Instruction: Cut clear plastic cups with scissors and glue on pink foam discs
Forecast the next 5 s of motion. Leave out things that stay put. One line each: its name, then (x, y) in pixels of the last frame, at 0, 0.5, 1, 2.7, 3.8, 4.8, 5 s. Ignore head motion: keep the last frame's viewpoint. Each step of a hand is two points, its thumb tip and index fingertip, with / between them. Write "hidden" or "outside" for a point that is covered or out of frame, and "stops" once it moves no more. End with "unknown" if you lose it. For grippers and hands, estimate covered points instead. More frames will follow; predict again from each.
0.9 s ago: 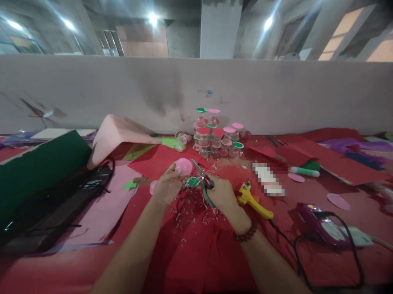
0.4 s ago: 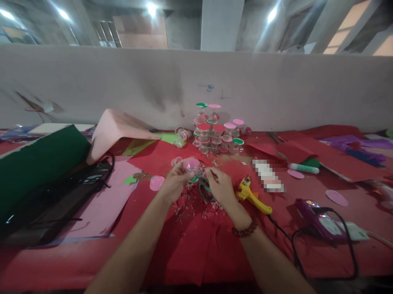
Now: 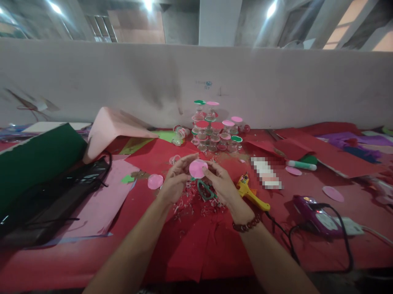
clear cup with pink foam disc: (198, 169) (199, 170) (197, 168) (208, 167) hidden (207, 166) (202, 177)
clear cup with pink foam disc: (155, 181) (155, 181) (155, 181) hidden (189, 172) (190, 176) (161, 162)
left hand: (195, 175)/(196, 158) (196, 167)/(200, 160) (192, 163)/(202, 166) unknown
right hand: (202, 168)/(200, 162) (203, 167)/(198, 164) (206, 171)/(200, 163) (213, 162)/(214, 162) unknown

